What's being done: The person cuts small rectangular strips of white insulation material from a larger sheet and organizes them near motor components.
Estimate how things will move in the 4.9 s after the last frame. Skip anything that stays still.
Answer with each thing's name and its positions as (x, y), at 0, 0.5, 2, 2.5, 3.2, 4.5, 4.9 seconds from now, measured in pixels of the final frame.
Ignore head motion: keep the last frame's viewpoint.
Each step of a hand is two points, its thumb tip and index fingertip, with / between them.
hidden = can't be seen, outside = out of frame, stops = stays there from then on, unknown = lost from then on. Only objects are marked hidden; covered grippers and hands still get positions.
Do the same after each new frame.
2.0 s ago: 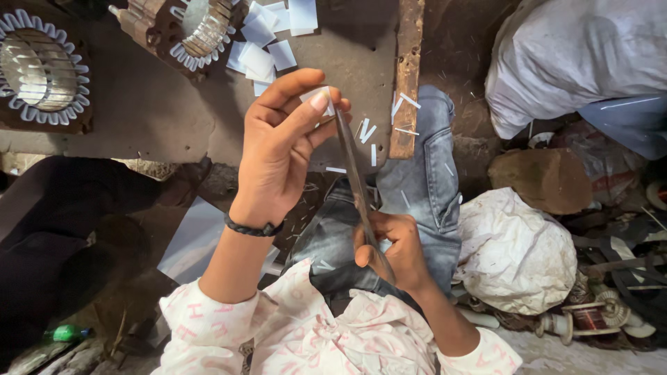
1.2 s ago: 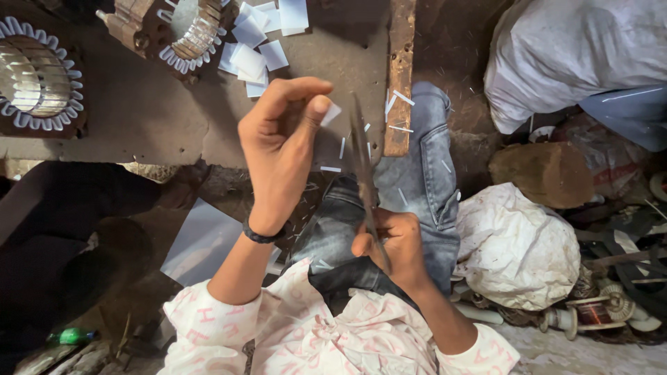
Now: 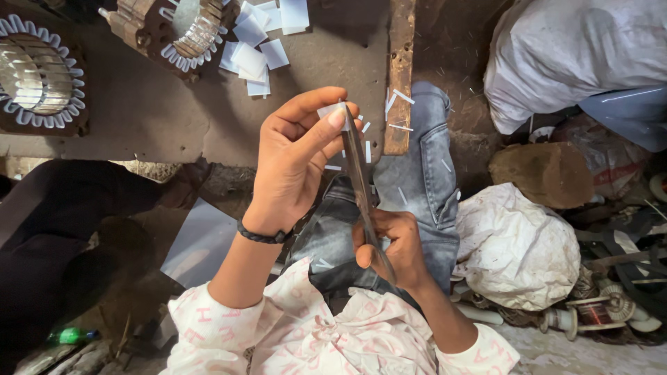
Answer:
large metal scissors: (361, 193) (371, 185) (378, 182) (381, 181) (379, 182) (360, 188) (370, 182)
small white insulation piece: hidden hidden hidden hidden (327, 73) (328, 113) (305, 92)
left hand: (336, 118)/(341, 95) (282, 97)/(290, 63) (277, 63)/outside (311, 31)/(304, 2) (326, 65)/(337, 49) (334, 111)/(336, 89) (306, 95)/(302, 71)
right hand: (359, 260)/(363, 246) (360, 235)/(369, 243) (360, 225)/(366, 231) (362, 224)/(368, 230) (359, 224)/(371, 233) (346, 239)/(357, 244) (358, 234)/(367, 240)

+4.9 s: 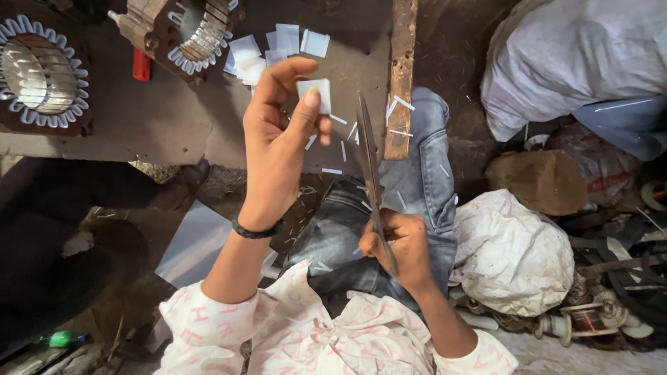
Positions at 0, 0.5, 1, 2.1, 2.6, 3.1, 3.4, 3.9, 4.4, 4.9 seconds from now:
large metal scissors: (373, 185) (362, 195) (364, 193) (372, 192) (371, 188) (371, 188) (368, 187) (372, 186) (404, 187) (391, 189)
small white insulation piece: (315, 95) (318, 102) (340, 113) (341, 105) (343, 115) (344, 115) (337, 118) hidden hidden hidden
small white insulation piece: (315, 43) (315, 43) (315, 43) (315, 43) (315, 43) (315, 43) (315, 43) (315, 43) (350, 129) (331, 127)
left hand: (316, 98)/(313, 75) (318, 103)/(321, 82) (343, 120)/(346, 93) (345, 111)/(341, 85) (353, 121)/(348, 99) (351, 122)/(348, 100) (346, 123)/(343, 101) (270, 52)/(278, 24) (370, 178)/(350, 132) (324, 126)/(332, 116)
right hand: (362, 236)/(369, 243) (359, 263)/(365, 250) (362, 257)/(365, 249) (348, 241)/(367, 232) (345, 235)/(369, 230) (350, 231)/(370, 234) (356, 227)/(364, 234) (356, 227)/(370, 235) (377, 224)/(381, 231) (369, 234)/(379, 235)

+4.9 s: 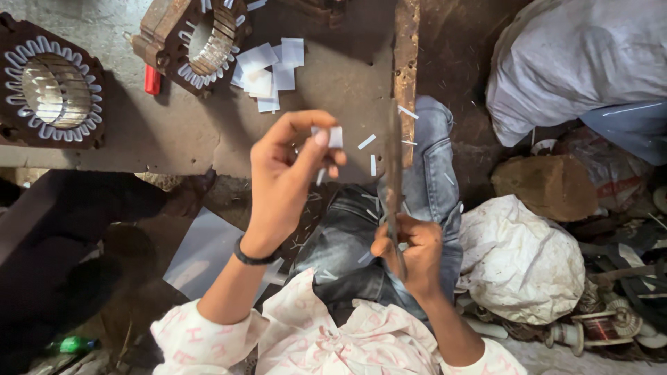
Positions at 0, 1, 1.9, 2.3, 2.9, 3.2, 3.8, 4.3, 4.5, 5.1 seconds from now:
large metal scissors: (392, 196) (367, 203) (375, 198) (381, 195) (365, 203) (374, 200) (382, 193) (376, 196) stops
small white insulation piece: (329, 136) (333, 108) (345, 121) (334, 111) (339, 113) (352, 123) (344, 114) (352, 111) (355, 116) (354, 120)
left hand: (323, 135)/(332, 125) (331, 112)/(336, 88) (342, 105)/(338, 103) (328, 112)/(335, 90) (340, 115)/(343, 88) (353, 127)/(358, 104) (340, 121)/(328, 84) (356, 122)/(353, 93) (358, 126)/(357, 101) (360, 129)/(359, 104)
right hand: (370, 241)/(381, 242) (363, 269)/(372, 256) (359, 254)/(375, 251) (367, 255)/(375, 250) (360, 270)/(370, 257) (367, 269)/(372, 255) (367, 251)/(379, 241) (350, 242)/(372, 232) (354, 238)/(375, 233) (353, 240)/(374, 238)

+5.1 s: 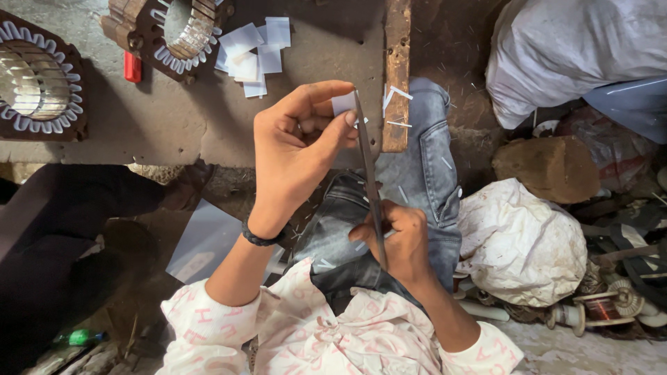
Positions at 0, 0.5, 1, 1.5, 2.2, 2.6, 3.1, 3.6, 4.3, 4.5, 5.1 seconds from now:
large metal scissors: (371, 181) (369, 179) (373, 179) (378, 176) (385, 176) (377, 178) (357, 186) (369, 185) (368, 185) (361, 188) (362, 188)
small white insulation piece: (278, 31) (278, 31) (278, 31) (285, 30) (321, 148) (321, 112) (315, 89) (343, 111) (319, 91) stops
left hand: (351, 114)/(349, 88) (344, 114)/(342, 90) (267, 46)/(266, 26) (320, 83)/(285, 36) (310, 179)/(324, 160) (315, 111)/(323, 91) (311, 94)/(313, 62) (348, 114)/(351, 87) (315, 93)/(321, 67) (314, 91)/(319, 71) (316, 90)/(323, 67)
right hand: (348, 230)/(369, 227) (362, 224)/(365, 226) (355, 223)/(372, 230) (365, 219)/(369, 227) (366, 220)/(375, 229) (357, 237)/(373, 233) (354, 255)/(363, 241) (358, 254)/(368, 242) (358, 251)/(368, 241) (356, 257)/(366, 243) (359, 257)/(366, 244)

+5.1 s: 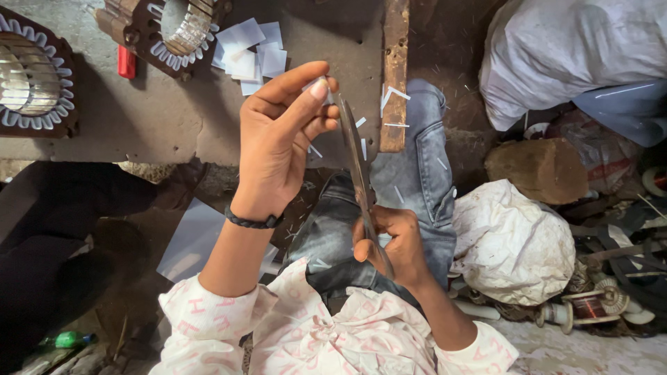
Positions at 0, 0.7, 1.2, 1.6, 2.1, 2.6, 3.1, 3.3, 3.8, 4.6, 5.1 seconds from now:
large metal scissors: (359, 187) (363, 186) (366, 181) (364, 185) (367, 182) (369, 182) (365, 179) (367, 178) (365, 180) (384, 174) (372, 180)
small white insulation piece: (320, 90) (338, 109) (304, 77) (332, 92) (341, 105) (345, 106) (293, 75) hidden hidden hidden hidden
small white insulation piece: hidden hidden hidden hidden hidden hidden hidden hidden (291, 45) (332, 129) (307, 106)
left hand: (315, 89)/(321, 66) (340, 113)/(346, 88) (316, 88)/(298, 55) (336, 103)/(330, 75) (348, 115)/(342, 85) (350, 115)/(346, 88) (299, 85)/(292, 56) (248, 37)/(246, 15) (327, 80)/(303, 59) (342, 183)/(331, 139) (301, 109)/(306, 87)
right hand: (356, 256)/(362, 243) (358, 255)/(363, 242) (352, 243)/(366, 237) (341, 236)/(364, 224) (346, 227)/(368, 224) (351, 226)/(365, 228) (350, 223)/(368, 229) (351, 221)/(367, 230) (347, 227)/(368, 230) (362, 215)/(371, 224) (354, 234)/(365, 233)

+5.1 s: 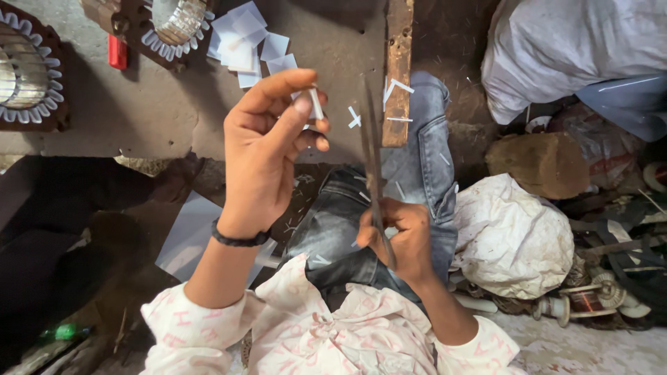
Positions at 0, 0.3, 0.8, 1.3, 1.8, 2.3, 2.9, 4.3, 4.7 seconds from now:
large metal scissors: (374, 177) (365, 185) (365, 184) (373, 177) (367, 179) (359, 185) (372, 175) stops
small white insulation piece: (308, 102) (318, 90) (337, 101) (331, 100) (320, 94) (329, 95) (333, 110) (340, 103) (329, 88)
left hand: (302, 105)/(307, 82) (316, 91)/(319, 68) (340, 105)/(344, 80) (328, 92)/(311, 84) (324, 98)/(326, 77) (329, 100)/(333, 75) (329, 112)/(318, 86) (348, 113)/(344, 86) (337, 102)/(333, 68)
right hand: (355, 233)/(367, 231) (354, 254)/(363, 240) (359, 256)/(366, 241) (358, 236)/(372, 238) (358, 249)/(366, 236) (356, 256)/(363, 239) (360, 238)/(371, 231) (352, 224)/(363, 225) (360, 221)/(358, 226)

